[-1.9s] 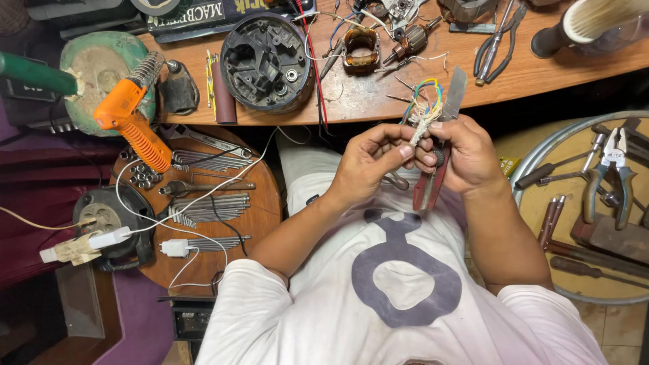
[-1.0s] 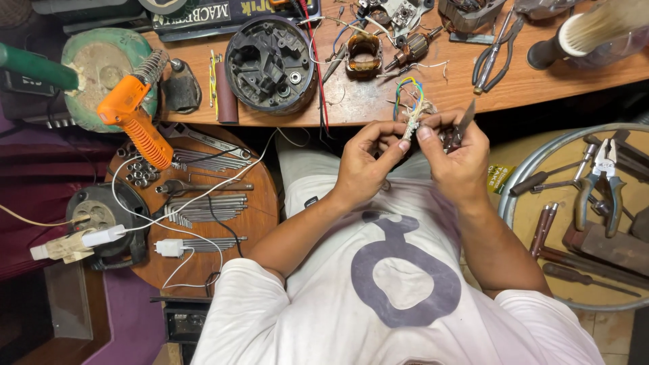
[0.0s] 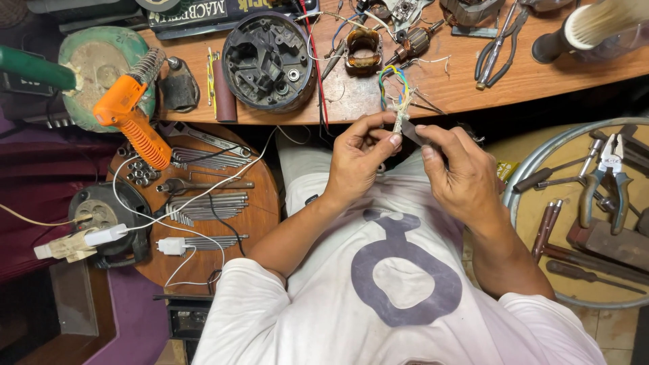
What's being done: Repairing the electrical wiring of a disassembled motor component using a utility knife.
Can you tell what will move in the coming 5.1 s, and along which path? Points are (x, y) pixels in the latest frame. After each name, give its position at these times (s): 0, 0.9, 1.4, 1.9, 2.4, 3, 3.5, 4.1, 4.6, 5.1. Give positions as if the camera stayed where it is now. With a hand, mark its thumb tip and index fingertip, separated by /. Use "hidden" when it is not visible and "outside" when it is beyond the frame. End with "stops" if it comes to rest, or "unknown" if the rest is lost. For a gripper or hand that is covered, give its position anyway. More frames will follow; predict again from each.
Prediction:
braided power cord with colored wires: (400, 118) (396, 120) (385, 125) (396, 112) (412, 123) (406, 116) (398, 115) (392, 130) (411, 122) (410, 129)
red-handled utility knife: (418, 137) (416, 128) (421, 124) (437, 129) (443, 130) (437, 125) (415, 131) (417, 130) (454, 134) (443, 134)
left hand: (398, 140)/(394, 119) (404, 130)/(396, 120) (403, 125)/(375, 135) (387, 123)/(398, 125) (408, 140)/(412, 135) (402, 133)/(407, 125) (400, 132)/(401, 119) (406, 136)/(379, 143) (407, 139)/(412, 137) (409, 148)/(410, 146)
right hand: (425, 148)/(417, 130) (420, 137)/(416, 122) (427, 138)/(424, 124) (443, 129)/(434, 108) (422, 118)/(421, 123) (447, 128)/(447, 100) (423, 141)/(416, 125) (423, 141)/(420, 130) (411, 133)/(420, 122) (419, 128)/(420, 135)

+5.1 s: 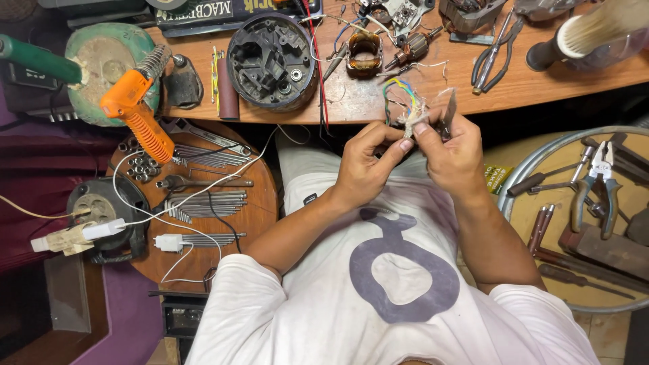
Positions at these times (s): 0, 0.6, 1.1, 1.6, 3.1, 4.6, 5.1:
left hand: (409, 143)/(410, 141) (410, 140)/(411, 135) (393, 124)/(396, 120) (421, 137)/(416, 126) (406, 136)/(401, 126) (408, 138)/(406, 123) (414, 149)/(408, 141)
right hand: (420, 123)/(420, 131) (419, 121)/(421, 126) (420, 119)/(416, 127) (426, 114)/(421, 122) (418, 135)/(420, 135) (433, 118)/(426, 119) (419, 128)/(421, 129)

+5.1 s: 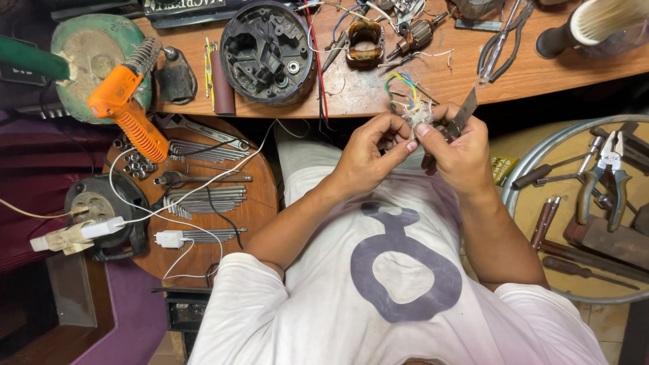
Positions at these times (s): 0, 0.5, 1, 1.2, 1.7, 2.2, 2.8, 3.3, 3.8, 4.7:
red-handled utility knife: (454, 128) (450, 128) (450, 137) (435, 126) (453, 127) (452, 124) (455, 131) (450, 137) stops
left hand: (415, 147)/(410, 140) (415, 144)/(409, 138) (417, 148)/(419, 139) (403, 136)/(403, 127) (416, 145)/(413, 137) (414, 140)/(414, 132) (418, 146)/(415, 133) (415, 143)/(418, 129) (416, 144)/(424, 126) (412, 140)/(414, 123)
right hand: (421, 126)/(423, 127) (426, 122)/(425, 128) (437, 124)/(435, 132) (444, 133)/(438, 113) (428, 124)/(428, 126) (424, 124)/(424, 128) (427, 129)/(429, 131) (418, 134)/(420, 136) (434, 121)/(431, 128) (432, 139)/(431, 114)

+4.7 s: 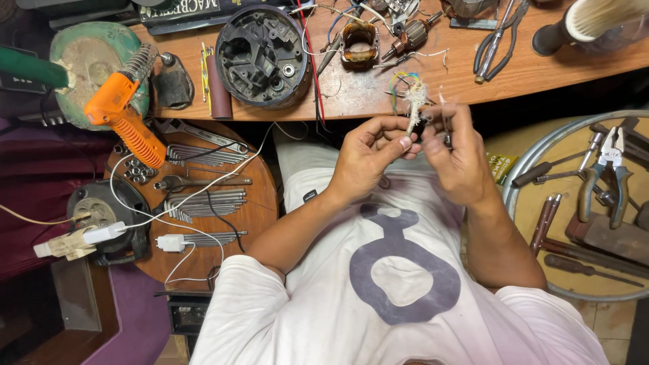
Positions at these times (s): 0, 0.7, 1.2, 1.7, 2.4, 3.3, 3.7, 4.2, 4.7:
braided power cord with colored wires: (414, 114) (401, 112) (399, 112) (399, 111) (400, 112) (405, 122) (399, 121) (396, 118) (400, 116)
red-handled utility knife: (446, 132) (416, 131) (416, 131) (418, 128) (413, 136) (451, 105) (415, 141) (413, 135) (413, 127)
left hand: (409, 139)/(411, 122) (397, 136)/(398, 117) (397, 133)/(397, 115) (401, 135)/(401, 119) (398, 135)/(396, 128) (401, 146)/(397, 145) (397, 139)/(395, 134) (397, 136)/(396, 135) (406, 131)/(395, 133)
right hand: (428, 138)/(427, 112) (426, 142)/(418, 130) (427, 142)/(418, 132) (424, 137)/(419, 126) (423, 147)/(415, 137) (457, 121)/(456, 104) (425, 152)/(415, 141) (422, 145)/(415, 133) (418, 137)/(416, 125)

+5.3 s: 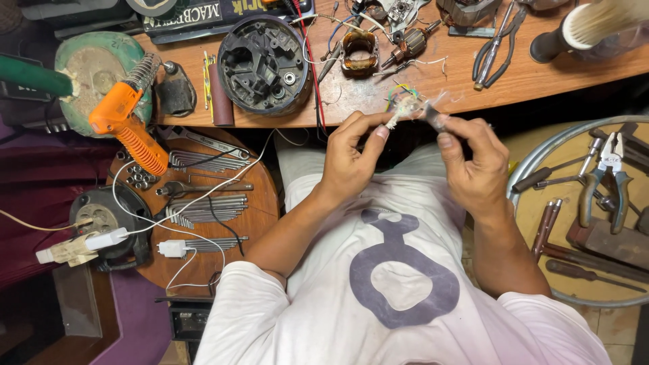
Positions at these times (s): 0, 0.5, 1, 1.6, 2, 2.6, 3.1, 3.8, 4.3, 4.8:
braided power cord with colored wires: (396, 118) (393, 119) (393, 117) (398, 119) (407, 128) (378, 118) (368, 116) (402, 126) (392, 120) (389, 118)
red-handled utility knife: (437, 122) (410, 140) (410, 135) (456, 130) (440, 129) (416, 139) (450, 152) (442, 122) (405, 137) (402, 132)
left hand: (387, 130)/(393, 119) (391, 137)/(388, 126) (393, 134)/(390, 121) (401, 141)/(395, 128) (397, 137)/(402, 135) (391, 136)/(394, 113) (384, 130)/(387, 119) (396, 147)/(396, 121) (391, 141)/(385, 117) (391, 139)/(386, 116)
right hand: (444, 133)/(440, 121) (420, 148)/(411, 138) (417, 143)/(412, 132) (415, 132)/(423, 121) (416, 128)/(414, 131) (425, 145)/(412, 134) (420, 157)/(419, 148) (424, 116)/(421, 113) (417, 149)/(407, 133) (409, 142)/(403, 127)

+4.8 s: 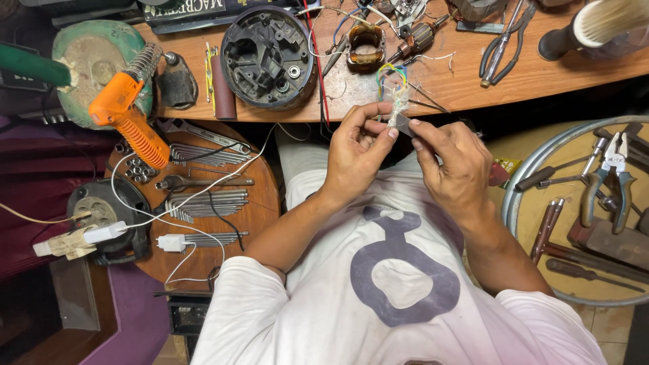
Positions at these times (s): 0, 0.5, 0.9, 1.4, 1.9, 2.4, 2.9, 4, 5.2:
braided power cord with colored wires: (394, 114) (407, 112) (410, 119) (412, 127) (408, 132) (383, 123) (401, 130) (413, 122) (416, 128)
red-handled utility knife: (409, 129) (426, 148) (448, 127) (442, 128) (441, 129) (434, 136) (437, 128) (463, 122) (453, 129)
left hand: (396, 135)/(391, 112) (402, 127)/(400, 106) (406, 138)/(404, 115) (405, 135)/(408, 131) (400, 129)/(404, 129) (372, 113)/(375, 114) (388, 122)/(388, 122) (405, 130)/(385, 119) (414, 144)/(413, 118)
right hand: (415, 139)/(409, 123) (441, 134)/(440, 112) (411, 129)/(422, 122) (419, 129)/(417, 134) (416, 129)/(418, 133) (413, 137)/(414, 138) (415, 124)/(420, 124) (448, 106)/(445, 104) (427, 126)/(445, 115)

